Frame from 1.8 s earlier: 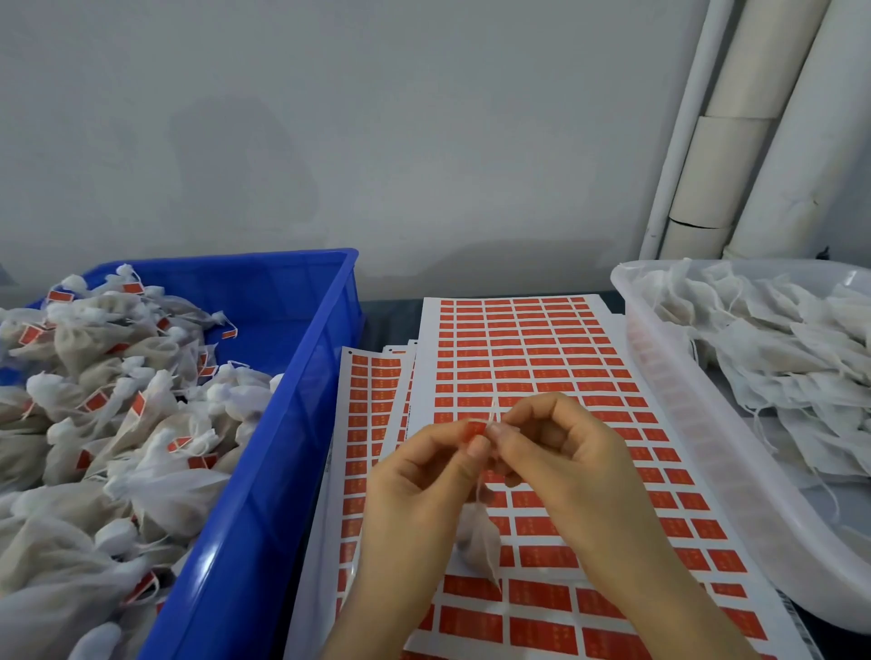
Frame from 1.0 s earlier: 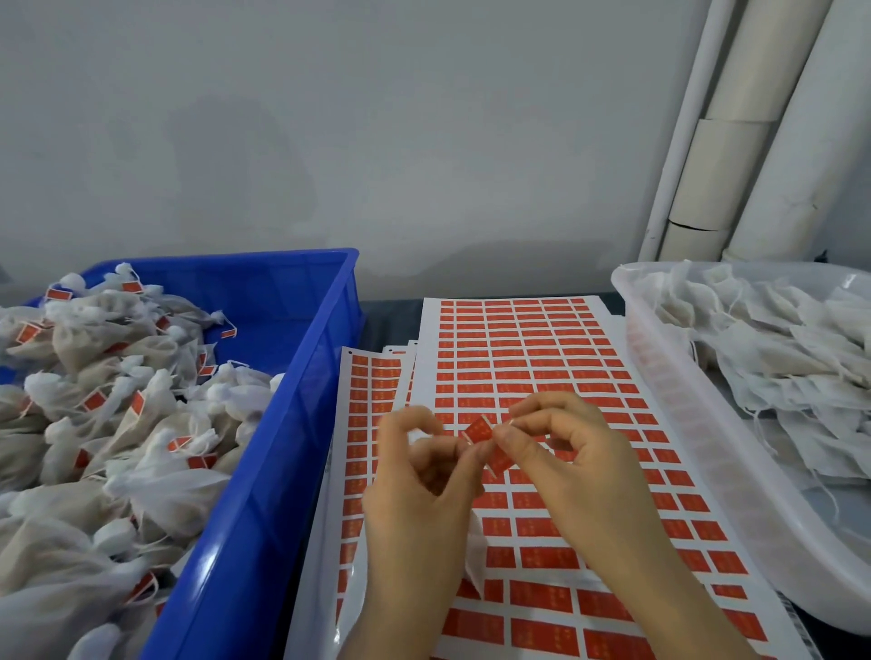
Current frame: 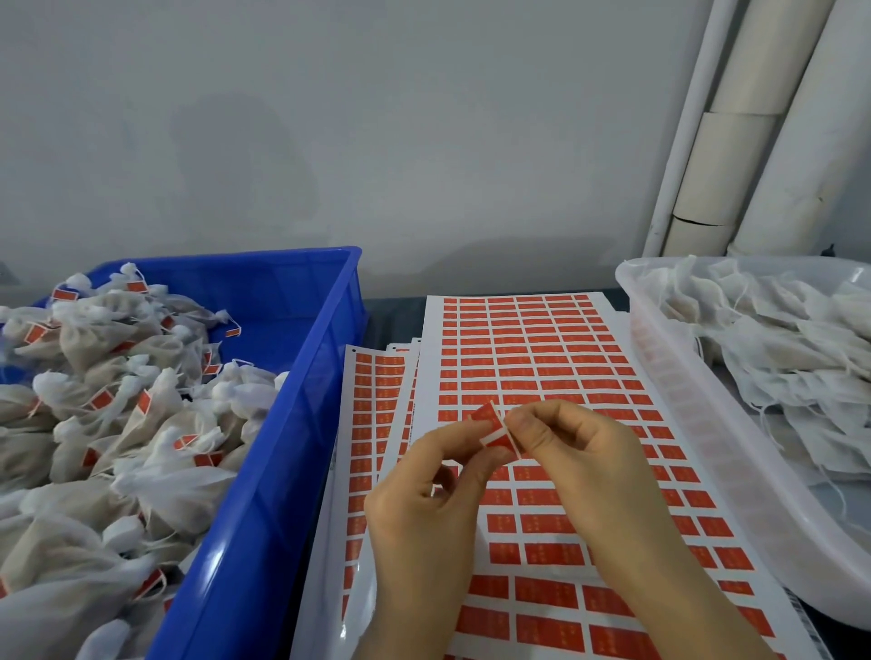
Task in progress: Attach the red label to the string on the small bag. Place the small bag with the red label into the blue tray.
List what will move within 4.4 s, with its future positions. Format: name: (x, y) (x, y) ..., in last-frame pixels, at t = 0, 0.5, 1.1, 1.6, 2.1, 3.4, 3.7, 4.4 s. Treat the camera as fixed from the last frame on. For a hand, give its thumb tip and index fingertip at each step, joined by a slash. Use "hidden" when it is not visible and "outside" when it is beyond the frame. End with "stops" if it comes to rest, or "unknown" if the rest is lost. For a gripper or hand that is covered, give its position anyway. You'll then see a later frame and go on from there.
small white drawstring bag: hidden hidden (463, 541) (469, 547) (468, 546) (467, 548) (395, 418) hidden
small red label: (494, 427) (494, 428) (476, 430) (479, 426) (479, 425) (467, 422) (331, 272) hidden
left hand: (508, 450)/(504, 419) (505, 455)/(495, 415) (470, 438)/(483, 423) (468, 433)/(480, 419) (470, 434)/(482, 421) (464, 425)/(462, 423) (345, 270)/(333, 308) (207, 414)/(187, 393)
right hand: (519, 412)/(505, 414) (509, 416)/(499, 419) (491, 436)/(489, 400) (493, 431)/(489, 421) (493, 430)/(487, 423) (520, 409)/(493, 405) (546, 397)/(516, 409) (552, 398)/(523, 406)

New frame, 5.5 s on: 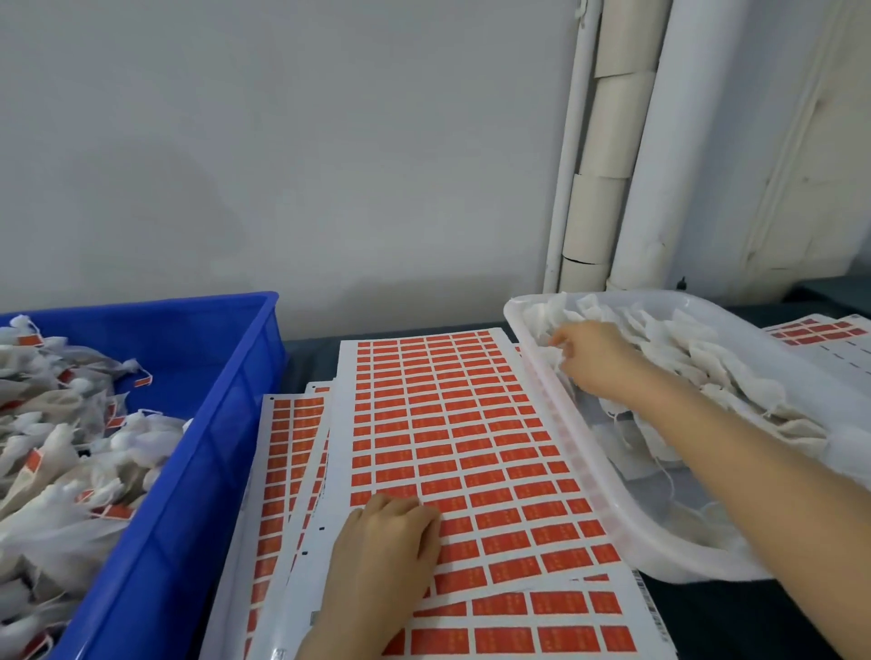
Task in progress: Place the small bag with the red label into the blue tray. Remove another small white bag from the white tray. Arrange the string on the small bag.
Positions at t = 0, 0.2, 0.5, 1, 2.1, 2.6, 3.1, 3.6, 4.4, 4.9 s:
small white drawstring bag: hidden hidden hidden (560, 325) (415, 513) (405, 507) (419, 545) (441, 557) (391, 468) (429, 527)
left hand: (450, 511)/(447, 491) (444, 511)/(444, 486) (437, 508)/(434, 477) (416, 476)/(414, 440) (445, 467)/(433, 463) (433, 477)/(428, 479) (448, 483)/(461, 483) (464, 481)/(466, 510) (386, 461)/(412, 476) (422, 483)/(420, 524)
right hand: (561, 360)/(552, 358) (539, 335)/(533, 353) (568, 346)/(571, 354) (572, 264)/(566, 269) (428, 427)/(423, 432) (476, 405)/(459, 420) (461, 406)/(447, 419) (483, 393)/(468, 415) (432, 453)/(419, 454) (404, 458)/(395, 475)

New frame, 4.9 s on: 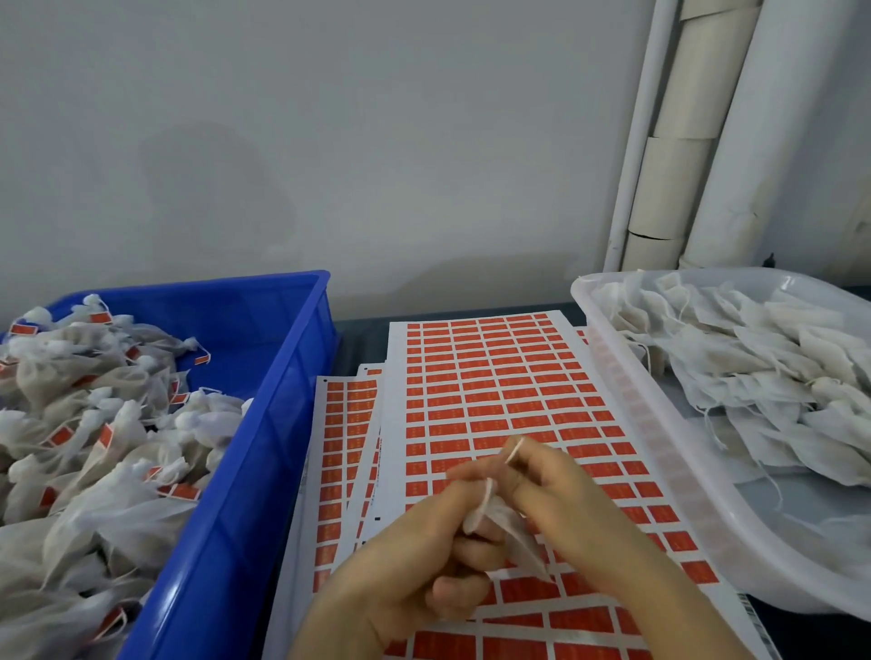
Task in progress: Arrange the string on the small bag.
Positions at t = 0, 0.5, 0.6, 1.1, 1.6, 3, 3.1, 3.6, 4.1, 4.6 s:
small white drawstring bag: (506, 531) (500, 516) (493, 512) (468, 468) (462, 497) (481, 530) (482, 534) (490, 550) (473, 541) (472, 537)
left hand: (495, 480)/(500, 529) (482, 500)/(485, 507) (467, 476)/(465, 481) (454, 454)/(472, 469) (450, 442)/(484, 448) (472, 455)/(483, 466) (473, 459)/(480, 464) (464, 449)/(497, 468) (480, 450)/(494, 444) (478, 449)/(486, 458)
right hand: (476, 452)/(464, 469) (480, 451)/(483, 463) (479, 463)/(479, 469) (471, 487)/(463, 475) (477, 461)/(469, 456) (474, 464)/(471, 463) (470, 476)/(465, 476) (501, 447)/(489, 480) (508, 440)/(487, 450) (515, 427)/(502, 435)

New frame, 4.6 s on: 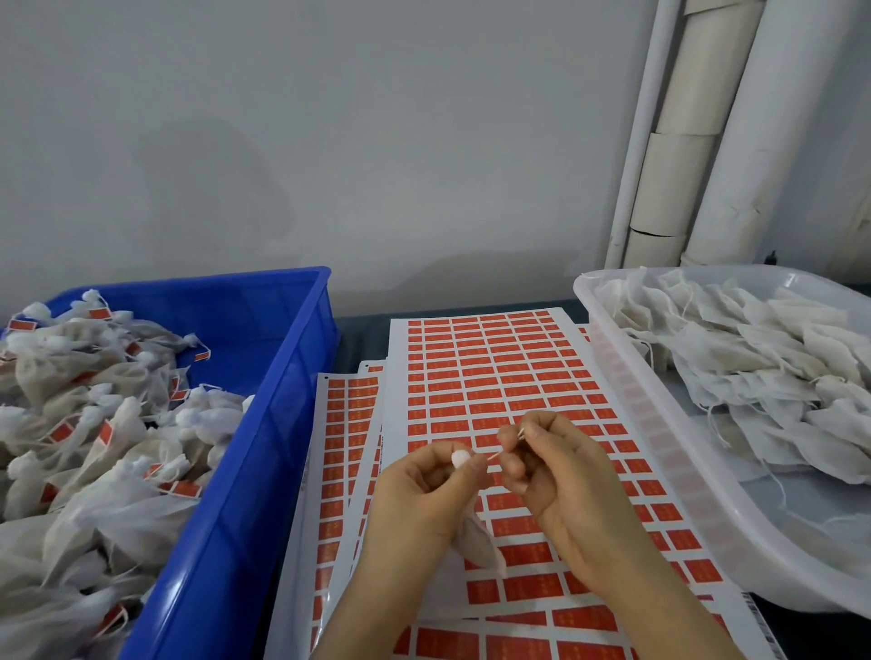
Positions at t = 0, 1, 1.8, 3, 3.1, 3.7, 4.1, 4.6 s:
small white drawstring bag: (475, 535) (485, 556) (487, 537) (499, 528) (504, 523) (448, 540) (374, 516) (376, 530)
left hand: (481, 446)/(489, 455) (508, 488)/(510, 492) (486, 471)/(498, 487) (415, 434)/(436, 454) (392, 455)/(384, 442) (467, 473)/(465, 446) (360, 439)/(370, 430) (352, 452)/(373, 461)
right hand: (518, 425)/(505, 432) (528, 416)/(507, 447) (527, 416)/(523, 413) (497, 448)/(481, 461) (495, 451)/(480, 455) (465, 458)/(452, 448) (416, 591)/(438, 449) (424, 569)/(448, 434)

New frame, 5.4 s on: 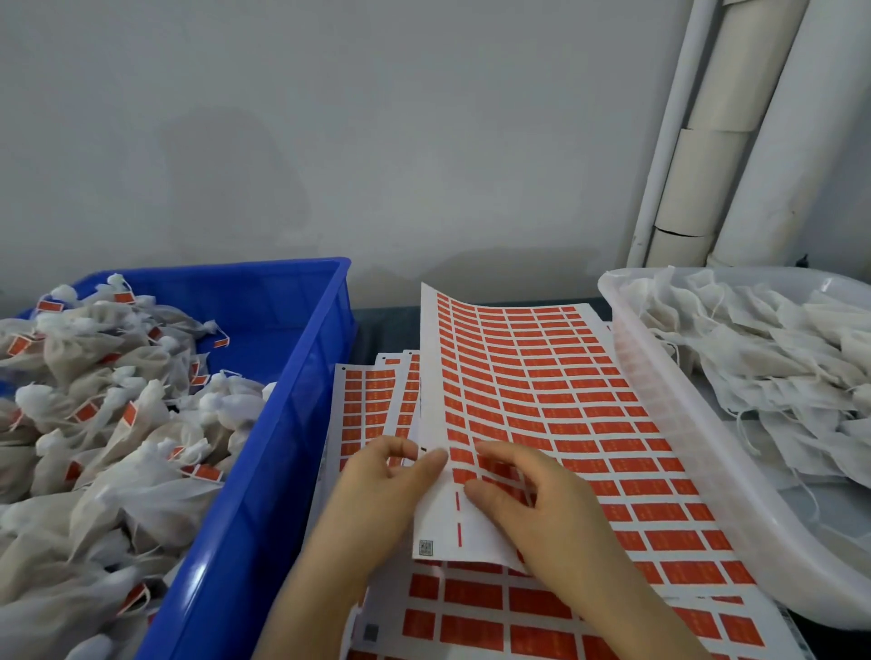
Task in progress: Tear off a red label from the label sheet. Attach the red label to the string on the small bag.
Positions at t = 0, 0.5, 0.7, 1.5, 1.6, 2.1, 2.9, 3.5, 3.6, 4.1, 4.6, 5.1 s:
small white drawstring bag: hidden hidden hidden hidden hidden hidden (383, 481) (420, 504) (464, 522) (494, 545) stops
sheet of red labels: (540, 411) (539, 411) (534, 413) (533, 413) (532, 413) (528, 414) (519, 425) stops
small red label: hidden hidden hidden (485, 465) (492, 468) (529, 455) (579, 401) (542, 418) (525, 425) (505, 444) stops
left hand: (446, 448)/(431, 447) (466, 478)/(455, 450) (473, 482)/(460, 457) (481, 485)/(464, 461) (482, 483)/(465, 459) (467, 484)/(448, 466) (382, 401)/(373, 385) (409, 411)/(418, 399) (454, 426)/(467, 415) (506, 441)/(512, 422) (502, 442)/(516, 431) (500, 440)/(522, 435)
right hand: (458, 477)/(466, 429) (458, 473)/(467, 450) (466, 474)/(478, 467) (477, 465)/(481, 473) (485, 459)/(486, 472) (547, 423)/(543, 443) (570, 404)/(586, 396) (566, 416)/(544, 391) (562, 433)/(540, 400) (520, 449)/(513, 434) (500, 442)/(508, 438) (504, 440)/(513, 440)

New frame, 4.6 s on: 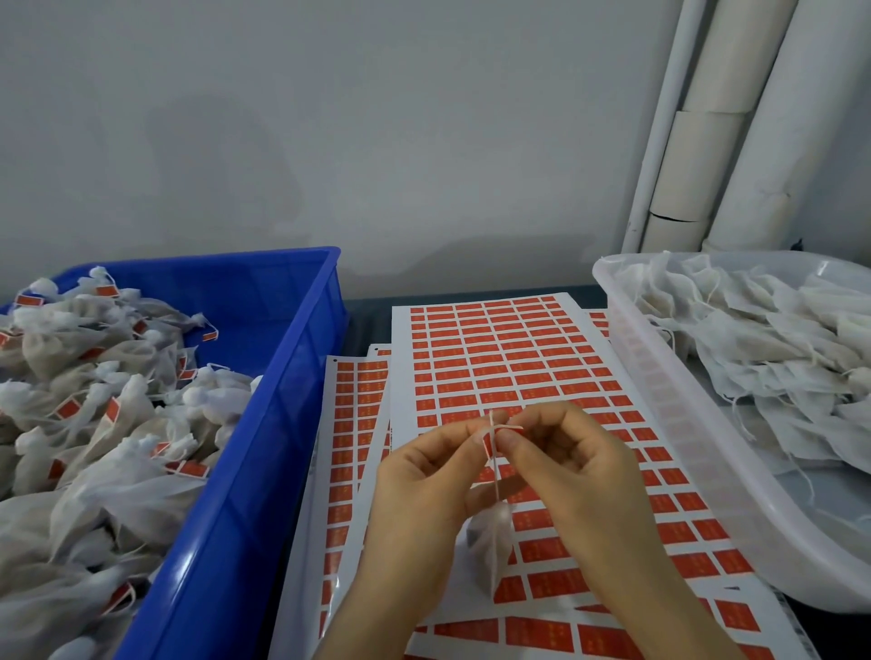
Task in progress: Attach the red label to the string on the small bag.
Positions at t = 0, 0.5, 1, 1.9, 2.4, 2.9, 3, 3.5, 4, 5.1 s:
small white drawstring bag: (491, 543) (492, 542) (490, 543) (489, 554) (488, 550) (478, 545) (478, 544) (471, 543) (465, 542) (465, 534)
small red label: (499, 435) (500, 432) (495, 434) (506, 446) (501, 448) (503, 436) (502, 433) (495, 435) (487, 437) (480, 442)
left hand: (495, 432)/(509, 421) (493, 430)/(515, 425) (499, 437)/(515, 434) (512, 449)/(469, 410) (500, 453)/(483, 443) (506, 457)/(507, 414) (507, 454)/(506, 408) (503, 459)/(512, 432) (480, 439)/(490, 432) (458, 411)/(480, 434)
right hand: (493, 432)/(501, 428) (497, 430)/(506, 430) (498, 428)/(517, 414) (517, 433)/(514, 440) (503, 438)/(508, 440) (506, 429)/(507, 442) (508, 425)/(509, 441) (499, 432)/(503, 427) (500, 444)/(496, 421) (491, 436)/(495, 438)

